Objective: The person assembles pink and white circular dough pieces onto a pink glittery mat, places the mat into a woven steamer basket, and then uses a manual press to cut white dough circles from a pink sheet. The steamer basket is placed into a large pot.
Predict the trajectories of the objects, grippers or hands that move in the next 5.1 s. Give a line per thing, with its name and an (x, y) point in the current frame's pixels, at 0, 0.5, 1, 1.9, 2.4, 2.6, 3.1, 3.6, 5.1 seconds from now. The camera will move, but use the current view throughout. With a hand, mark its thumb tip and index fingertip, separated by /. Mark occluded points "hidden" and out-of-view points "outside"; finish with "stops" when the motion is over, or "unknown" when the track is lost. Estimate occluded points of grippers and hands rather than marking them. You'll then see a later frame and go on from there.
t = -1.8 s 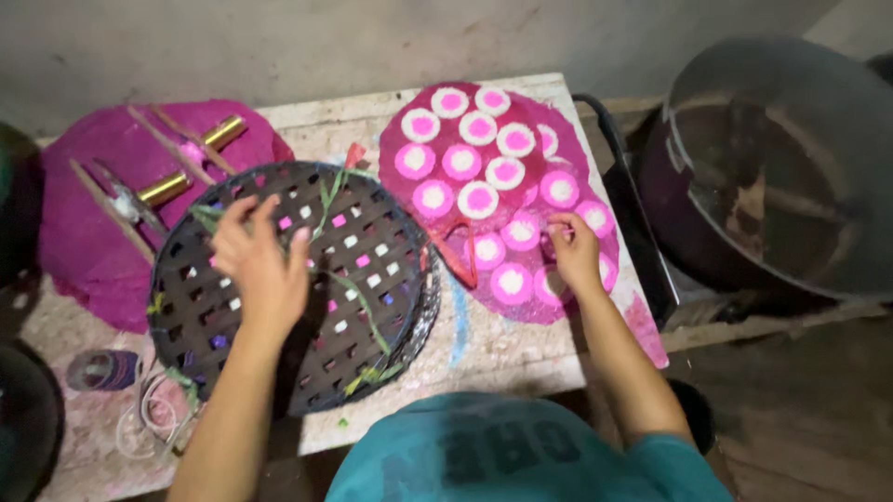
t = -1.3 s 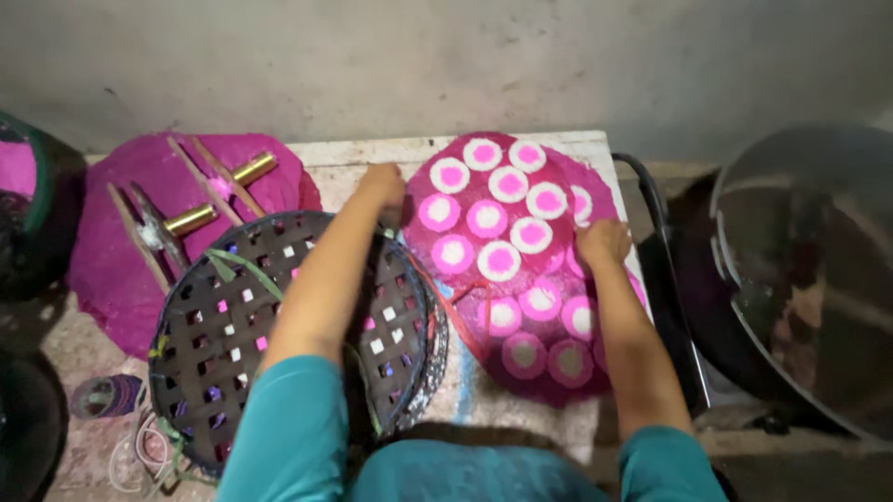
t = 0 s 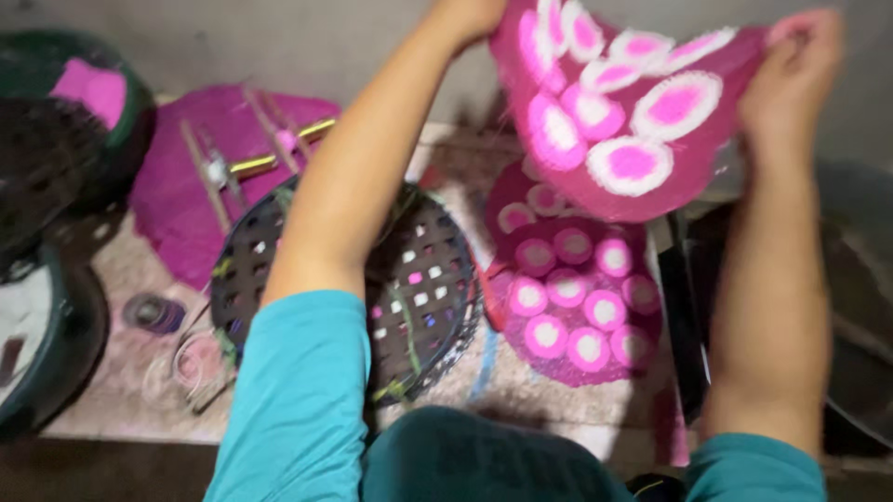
pink mesh mat with mixed white and pink dough rounds: (621, 105) (379, 181) (333, 216) (308, 204) stops
woven bamboo tray with dark blue rim: (35, 160) (35, 160) (35, 160) (35, 160) (35, 160) (35, 160) (35, 160) (35, 160) (241, 130)
small brownish clear plastic cup: (145, 311) (145, 311) (145, 311) (191, 253) (254, 237) (257, 257) (259, 167) (420, 213) (378, 254)
left hand: outside (247, 107)/(243, 108) (258, 228)/(241, 220) (216, 265)/(173, 244) (276, 269)/(226, 207) (280, 283)/(225, 223) (275, 317)/(224, 264) (193, 294)/(153, 260) (70, 197)/(71, 187)
right hand: (780, 61)/(771, 47) (499, 101)/(495, 103) (454, 185)/(454, 183) (441, 201)/(442, 195) (306, 228)/(298, 207) (271, 246)/(267, 241) (274, 155)/(271, 146) (427, 198)/(426, 201) (414, 176)/(413, 151)

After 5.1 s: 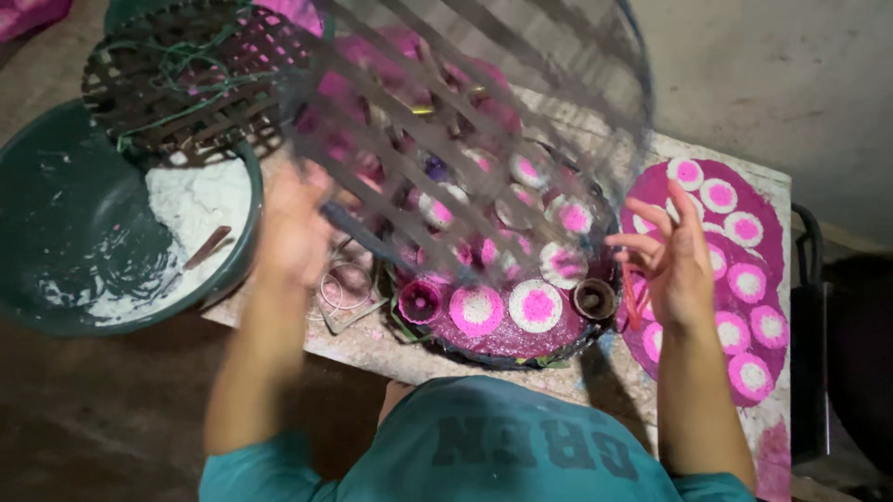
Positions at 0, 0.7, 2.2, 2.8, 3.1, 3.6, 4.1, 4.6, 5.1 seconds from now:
pink mesh mat with pink-rimmed dough rounds: (723, 318) (723, 318) (745, 282) (753, 288) (763, 290) (779, 300) (887, 308) outside (594, 239)
woven bamboo tray with dark blue rim: (467, 125) (501, 258) (569, 240) stops
left hand: (312, 172)/(310, 159) (394, 290)/(380, 263) (664, 234)/(669, 210) (636, 234)/(618, 216) (640, 235)/(623, 216) (653, 239)/(647, 223) (752, 190)/(779, 167) (711, 47)/(716, 25) (452, 191)/(453, 151)
right hand: (680, 231)/(669, 195) (614, 284)/(630, 257) (797, 354)/(813, 350) (782, 328)/(788, 333) (787, 328)/(795, 330) (822, 317)/(819, 320) outside outside (661, 206)/(656, 205)

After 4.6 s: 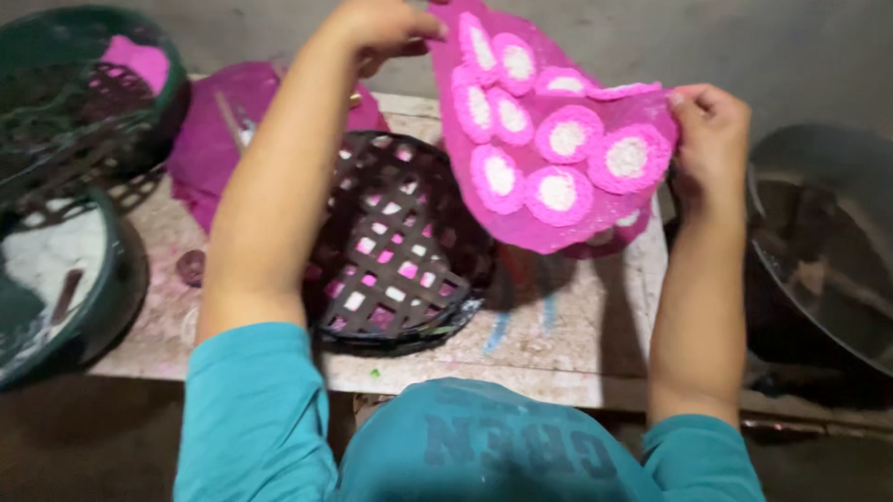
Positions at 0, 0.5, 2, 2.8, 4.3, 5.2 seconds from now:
pink mesh mat with pink-rimmed dough rounds: (547, 139) (349, 200) (244, 160) stops
woven bamboo tray with green string: (70, 139) (70, 139) (70, 139) (70, 139) (70, 139) (229, 98)
small red plastic cup: (193, 268) (193, 268) (193, 268) (324, 266) (456, 273) (455, 273)
small dark blue plastic cup: hidden hidden hidden (304, 277) (326, 293) (326, 293)
left hand: (443, 39)/(448, 23) (286, 201)/(284, 167) (244, 266)/(214, 243) (300, 274)/(228, 196) (90, 244)/(27, 226) (120, 171)/(118, 151)
right hand: (671, 101)/(665, 104) (485, 182)/(484, 183) (446, 120)/(443, 110) (299, 262)/(263, 224) (436, 295)/(429, 231) (466, 194)/(470, 162)

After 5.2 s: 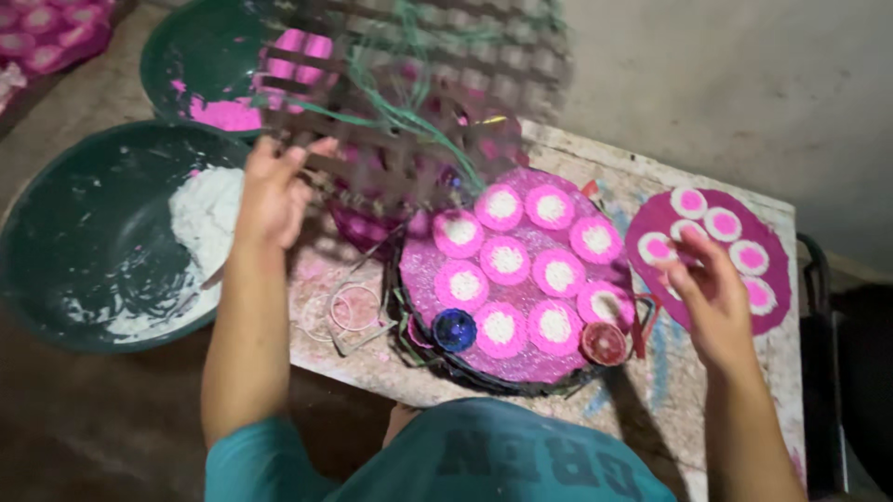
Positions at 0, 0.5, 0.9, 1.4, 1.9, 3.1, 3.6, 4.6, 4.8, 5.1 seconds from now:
pink mesh mat with white-rimmed dough rounds: (709, 254) (709, 254) (709, 254) (709, 254) (709, 254) (804, 256) (878, 317) outside outside (887, 277)
woven bamboo tray with green string: (412, 91) (623, 198) (721, 214) (699, 232) (523, 256) (506, 258) stops
small violet-blue plastic cup: (453, 184) (462, 169) (502, 148) (527, 159) (527, 164) hidden hidden hidden hidden hidden
left hand: (298, 157)/(297, 132) (438, 170)/(427, 155) (480, 138)/(478, 141) (513, 136)/(506, 138) (418, 244)/(413, 232) (484, 307)/(479, 277) (792, 372)/(812, 358) (765, 288)/(752, 275) (810, 255)/(794, 243) (769, 155)/(754, 147)
right hand: (676, 271)/(683, 232) (748, 258)/(746, 233) (834, 302)/(841, 272) (813, 306)/(825, 281) (639, 255)/(638, 232) (699, 312)/(700, 311) (799, 386)/(805, 381) outside outside outside

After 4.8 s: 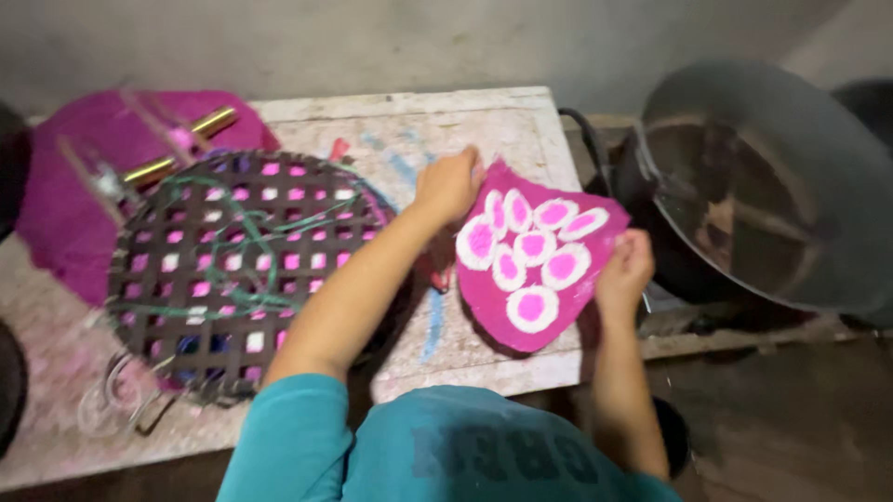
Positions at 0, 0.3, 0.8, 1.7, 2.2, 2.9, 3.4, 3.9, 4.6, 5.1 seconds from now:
pink mesh mat with white-rimmed dough rounds: (533, 254) (437, 187) (233, 256) (290, 233) (290, 233) (307, 225) (643, 40) outside outside outside
woven bamboo tray with green string: (244, 272) (244, 272) (244, 272) (244, 272) (244, 272) (299, 368) (576, 251) outside outside outside
woven steamer basket stack with string handles: hidden hidden (248, 396) (303, 372) (292, 376) (279, 501) (717, 342) outside outside outside
left hand: (482, 172)/(471, 165) (300, 104)/(288, 99) (61, 248)/(60, 251) (198, 349)/(219, 336) (69, 334)/(81, 329) (17, 141)/(41, 159) outside outside outside (576, 32)/(561, 17)
right hand: (621, 237)/(619, 240) (567, 145)/(560, 147) (341, 175)/(341, 170) (431, 274)/(440, 257) (499, 173)/(491, 183) (555, 20)/(534, 14) unknown

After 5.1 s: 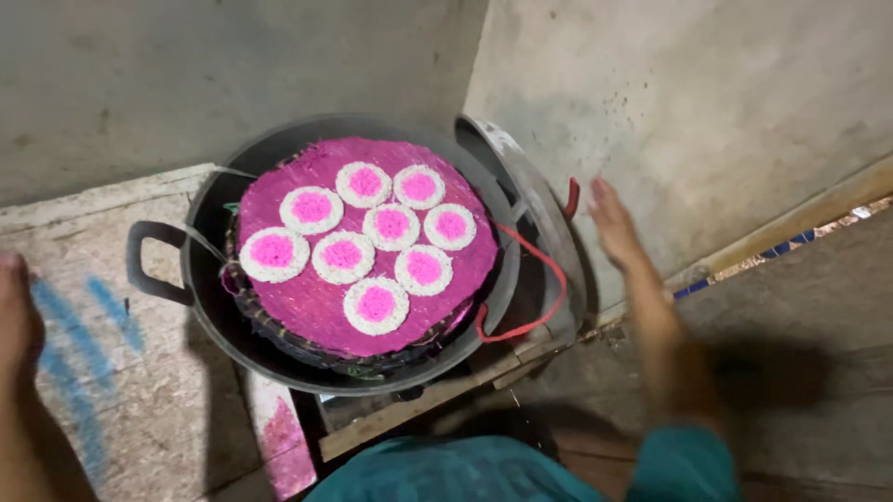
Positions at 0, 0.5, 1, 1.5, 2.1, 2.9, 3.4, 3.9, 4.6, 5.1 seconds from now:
large metal pot lid with red handle: (537, 216) (551, 228) (502, 169) (374, 254) (370, 246) (380, 277) (303, 290) hidden hidden hidden
left hand: (30, 267)/(14, 251) outside (153, 362)/(132, 336) (296, 331)/(236, 320) (314, 319)/(254, 315) (312, 324)/(273, 317) outside outside outside outside
right hand: (591, 204)/(594, 184) (602, 178)/(593, 194) (613, 34)/(611, 56) (396, 138)/(410, 135) (360, 150)/(380, 145) (358, 169)/(370, 159) (275, 427)/(265, 412) outside outside outside

